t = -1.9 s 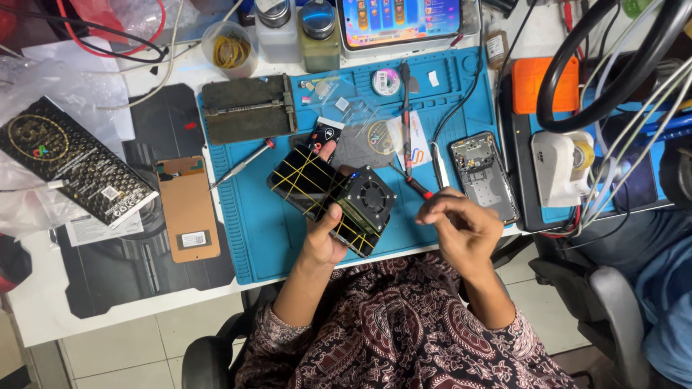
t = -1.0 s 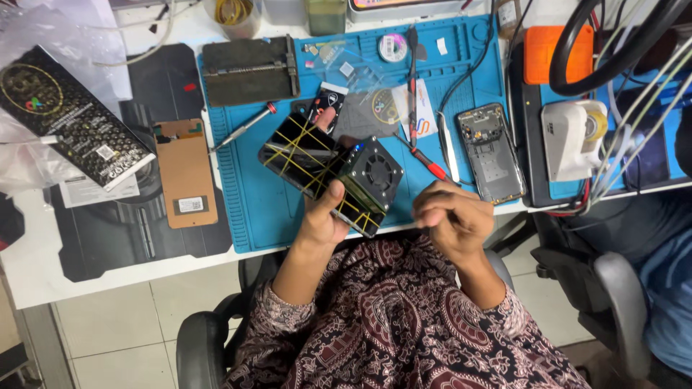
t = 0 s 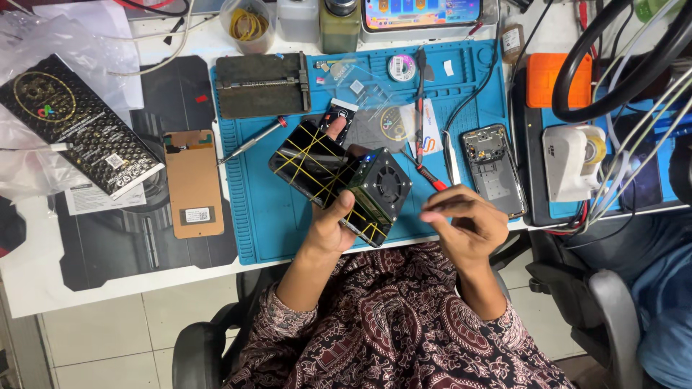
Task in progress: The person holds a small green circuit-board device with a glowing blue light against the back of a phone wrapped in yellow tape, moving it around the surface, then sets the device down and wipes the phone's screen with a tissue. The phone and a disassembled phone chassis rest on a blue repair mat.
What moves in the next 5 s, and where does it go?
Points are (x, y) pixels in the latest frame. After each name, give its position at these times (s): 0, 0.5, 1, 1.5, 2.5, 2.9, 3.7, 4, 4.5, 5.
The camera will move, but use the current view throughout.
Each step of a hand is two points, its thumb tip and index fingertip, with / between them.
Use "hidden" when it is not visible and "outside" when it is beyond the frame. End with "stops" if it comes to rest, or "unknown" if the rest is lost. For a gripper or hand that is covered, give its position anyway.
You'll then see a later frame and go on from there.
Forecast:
black phone wrapped in yellow bands: (330, 184) (331, 183) (331, 182) (333, 183) (347, 185) (347, 162) (368, 148) (369, 152) (356, 171) (351, 175)
green circuit-board lamp with fan: (381, 184) (382, 184) (381, 183) (382, 186) (402, 189) (474, 195) (515, 238) (509, 246) (471, 246) (465, 235)
left hand: (351, 197)/(341, 131) (352, 195)/(343, 132) (351, 196)/(341, 135) (354, 196)/(343, 133) (387, 208)/(360, 123) (295, 151)/(370, 115) (300, 130)/(411, 105) (304, 133)/(405, 104) (282, 165)/(379, 117) (275, 167)/(373, 116)
right hand: (428, 208)/(440, 213) (432, 198)/(432, 198) (440, 186)/(434, 186) (419, 201)/(426, 198) (397, 218)/(456, 145) (476, 223)/(541, 163) (507, 281)/(601, 235) (498, 288)/(595, 241) (444, 270)/(477, 225) (433, 255)/(451, 213)

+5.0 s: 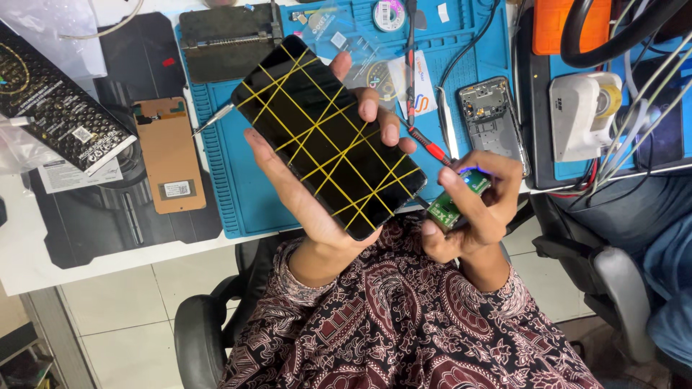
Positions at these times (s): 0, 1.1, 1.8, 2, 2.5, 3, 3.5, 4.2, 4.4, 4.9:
black phone wrapped in yellow bands: (329, 137) (322, 135) (334, 132) (345, 130) (396, 166) (398, 168) (397, 163) (388, 146) (386, 146) (389, 155)
green circuit-board lamp with fan: (457, 200) (473, 203) (474, 194) (423, 245) (449, 199) (472, 139) (425, 196) (390, 215) (396, 211) (408, 194)
left hand: (243, 132)/(349, 69) (244, 144)/(333, 74) (271, 124)/(362, 84) (292, 107)/(375, 83) (378, 139)/(430, 136) (384, 144)/(432, 142) (383, 135)/(427, 140) (366, 112)/(421, 118) (365, 118)/(419, 122) (370, 123)/(422, 127)
right hand: (423, 222)/(442, 176) (442, 237)/(504, 169) (432, 238)/(511, 184) (409, 273)/(444, 223) (430, 251)/(464, 183) (442, 184)/(508, 102) (417, 247)/(421, 188) (392, 259)/(386, 213) (390, 250)/(391, 203) (396, 238)/(403, 185)

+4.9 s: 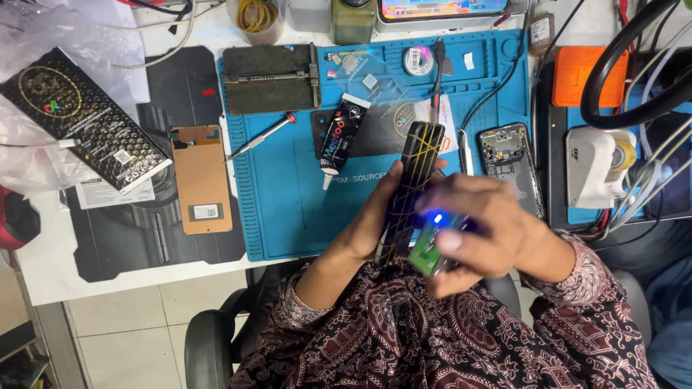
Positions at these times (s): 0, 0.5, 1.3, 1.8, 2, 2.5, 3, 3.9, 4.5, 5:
black phone wrapped in yellow bands: (411, 191) (408, 188) (407, 196) (399, 199) (395, 198) (398, 198) (397, 200) (393, 191) (369, 197) (352, 193)
green circuit-board lamp with fan: (438, 241) (418, 301) (417, 278) (401, 302) (432, 266) (451, 206) (462, 175) (397, 267) (400, 205) (386, 199)
left hand: (395, 161)/(443, 166) (393, 159)/(443, 163) (389, 160)/(440, 168) (375, 161)/(436, 170) (371, 163)/(429, 166) (376, 165)/(432, 173) (375, 166)/(439, 185) (362, 160)/(427, 165) (369, 206)/(396, 149) (350, 203)/(370, 143)
right hand: (420, 278)/(438, 238) (427, 350)/(410, 317) (405, 298)/(410, 276) (418, 328)/(407, 298) (431, 301)/(442, 265) (436, 250)/(492, 198) (438, 224)/(522, 158) (400, 295)/(424, 255) (442, 208)/(455, 122) (443, 37)/outside

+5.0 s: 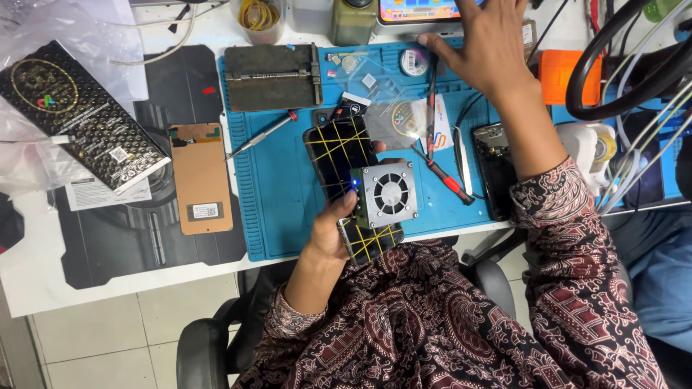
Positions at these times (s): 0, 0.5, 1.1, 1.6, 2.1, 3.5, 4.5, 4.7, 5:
black phone wrapped in yellow bands: (353, 189) (354, 188) (358, 190) (359, 190) (360, 189) (385, 187) (389, 192) (388, 197) (379, 192)
green circuit-board lamp with fan: (386, 194) (388, 193) (392, 192) (393, 192) (393, 190) (420, 237) (414, 250) (451, 156) (460, 166)
left hand: (353, 197)/(368, 141) (356, 193)/(373, 142) (361, 192)/(376, 140) (361, 191)/(381, 142) (362, 189)/(378, 141) (354, 152)/(414, 150) (365, 157)/(409, 161) (357, 161)/(435, 164) (339, 150)/(408, 148)

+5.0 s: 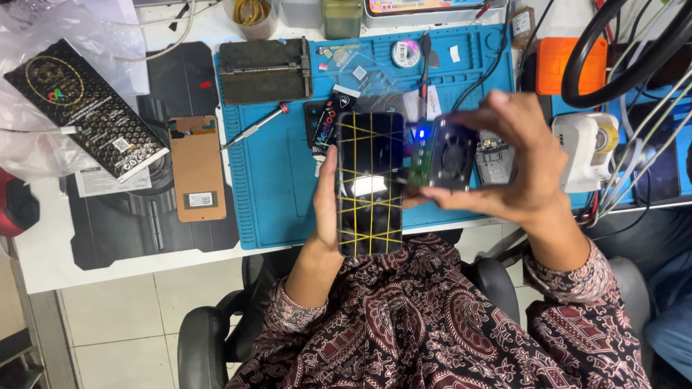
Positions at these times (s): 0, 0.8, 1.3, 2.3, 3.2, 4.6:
black phone wrapped in yellow bands: (370, 184) (376, 181) (377, 184) (375, 181) (321, 160) (319, 143)
green circuit-board lamp with fan: (442, 155) (402, 179) (422, 144) (417, 202) (409, 183) (406, 183)
left hand: (330, 141)/(400, 140) (339, 146)/(399, 141) (342, 156)/(393, 166) (337, 149)/(405, 142) (262, 149)/(344, 111) (259, 138)/(340, 99)
right hand: (423, 187)/(488, 96) (392, 228)/(427, 146) (402, 195)/(442, 119) (414, 243)/(417, 188) (402, 207)/(398, 154) (394, 184)/(397, 175)

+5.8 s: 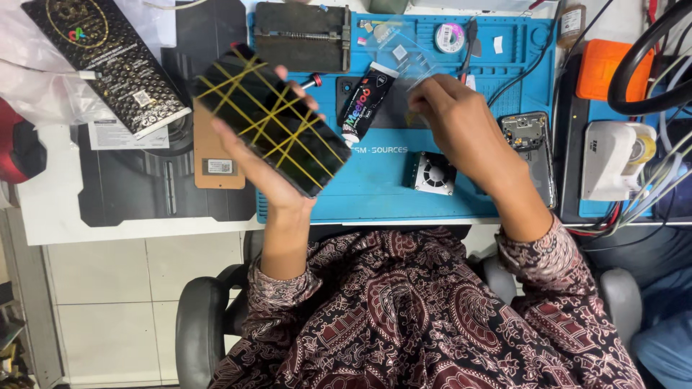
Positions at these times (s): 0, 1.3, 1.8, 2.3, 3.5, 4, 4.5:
black phone wrapped in yellow bands: (272, 122) (366, 116) (308, 117) (338, 119) (403, 139) (422, 151) (408, 148)
yellow rubber band: hidden (383, 168) (386, 172) (420, 89) hidden hidden hidden
yellow rubber band: hidden hidden hidden hidden (408, 148) (428, 144) (412, 149)
left hand: (211, 121)/(284, 80) (300, 94)/(381, 69) (255, 153)/(286, 69) (275, 104)/(360, 82) (354, 112)/(417, 105) (384, 112)/(439, 108) (354, 107)/(422, 96)
right hand: (421, 111)/(421, 104) (436, 172)/(435, 168) (399, 185)/(399, 183) (444, 109)/(440, 95) (464, 156)/(457, 148) (475, 144)/(474, 146) (456, 154)/(466, 158)

